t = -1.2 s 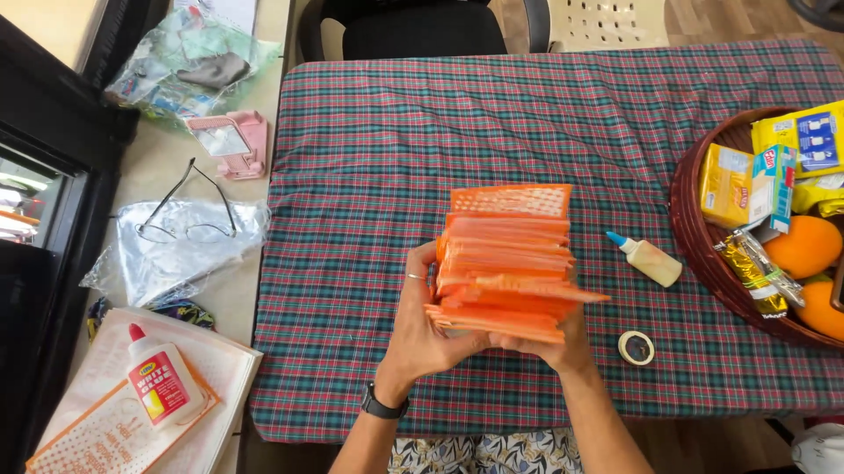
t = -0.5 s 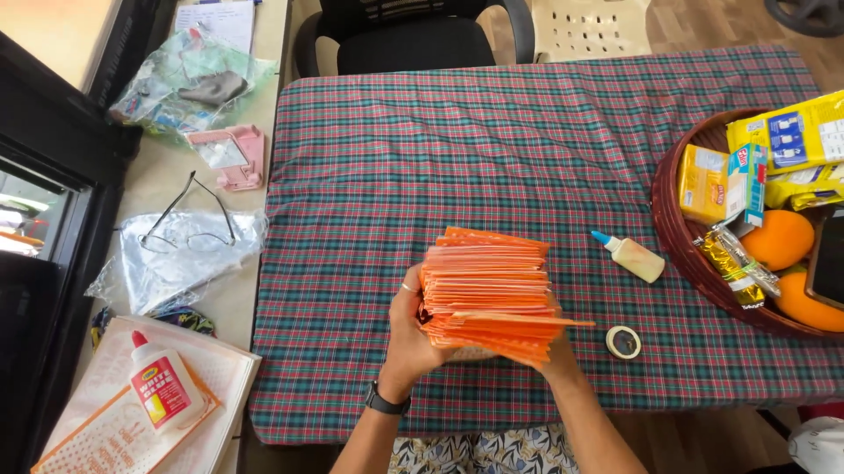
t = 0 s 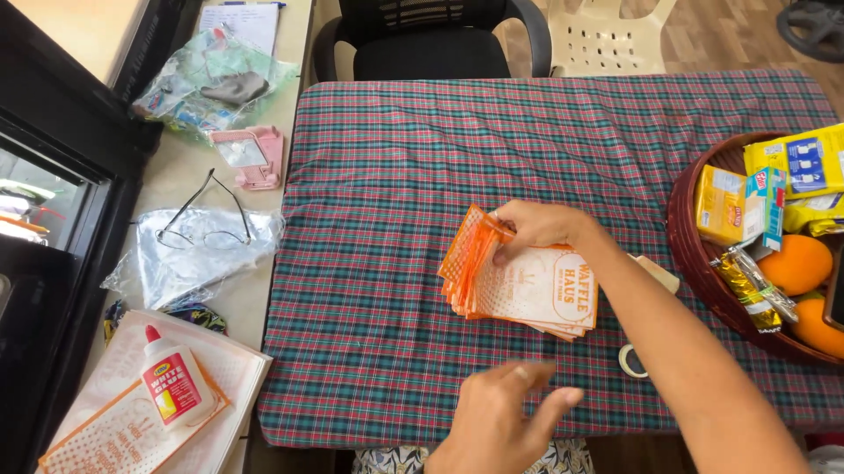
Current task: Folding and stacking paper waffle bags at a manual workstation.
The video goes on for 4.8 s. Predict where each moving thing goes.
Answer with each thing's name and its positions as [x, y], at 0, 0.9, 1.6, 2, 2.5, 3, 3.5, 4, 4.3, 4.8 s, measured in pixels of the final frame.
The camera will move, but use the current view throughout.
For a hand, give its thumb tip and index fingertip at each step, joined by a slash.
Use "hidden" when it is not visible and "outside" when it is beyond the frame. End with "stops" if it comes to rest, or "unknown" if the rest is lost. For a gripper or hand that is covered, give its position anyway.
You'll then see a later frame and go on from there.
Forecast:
stack of orange paper waffle bags: [521, 276] [511, 265] [518, 282] [512, 286] [507, 289] [507, 289] [482, 224] [485, 227] [485, 217] [495, 234]
small glue bottle with blue tip: [658, 274] [658, 274] [658, 274] [658, 274] [647, 272] [640, 282] [630, 283] [638, 285] [666, 303] [655, 325]
small roll of tape: [634, 361] [634, 361] [634, 361] [641, 362] [671, 361] [702, 361] stops
left hand: [576, 392]/[552, 373] [492, 262]/[476, 219] [477, 283]/[482, 225] [491, 287]/[487, 230] [486, 275]/[487, 233] [486, 297]/[487, 254] [472, 240]/[448, 211] [476, 245]/[474, 228] [499, 254]/[480, 272] [470, 228]/[462, 223]
right hand: [492, 266]/[483, 249] [492, 283]/[492, 242] [550, 279]/[555, 240] [617, 366]/[625, 337] [658, 288]/[670, 254] [626, 290]/[655, 274] [618, 290]/[636, 277] [630, 289]/[657, 280] [672, 303]/[678, 294] [653, 323]/[662, 309]

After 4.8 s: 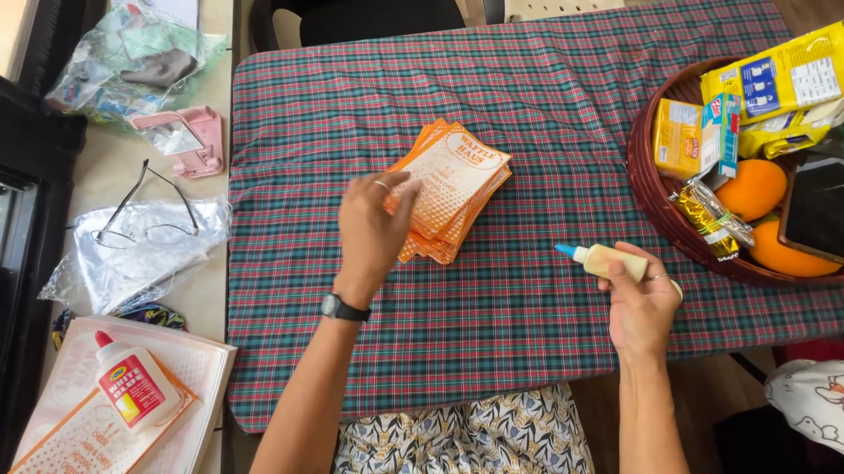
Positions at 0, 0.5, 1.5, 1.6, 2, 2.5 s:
stack of orange paper waffle bags: [442, 188] [432, 183] [426, 200] [419, 180] [435, 149] [424, 185]
small glue bottle with blue tip: [609, 261] [579, 252] stops
left hand: [415, 184]/[407, 181] [397, 176]/[360, 189] [399, 156]/[383, 157] [344, 81]/[393, 139] [386, 212]/[359, 196] [391, 174]/[393, 166]
right hand: [611, 260]/[620, 246] [508, 227]/[498, 198] [431, 216]/[456, 177] [437, 199]/[460, 179] [442, 175]/[461, 162] [425, 215]/[453, 184]

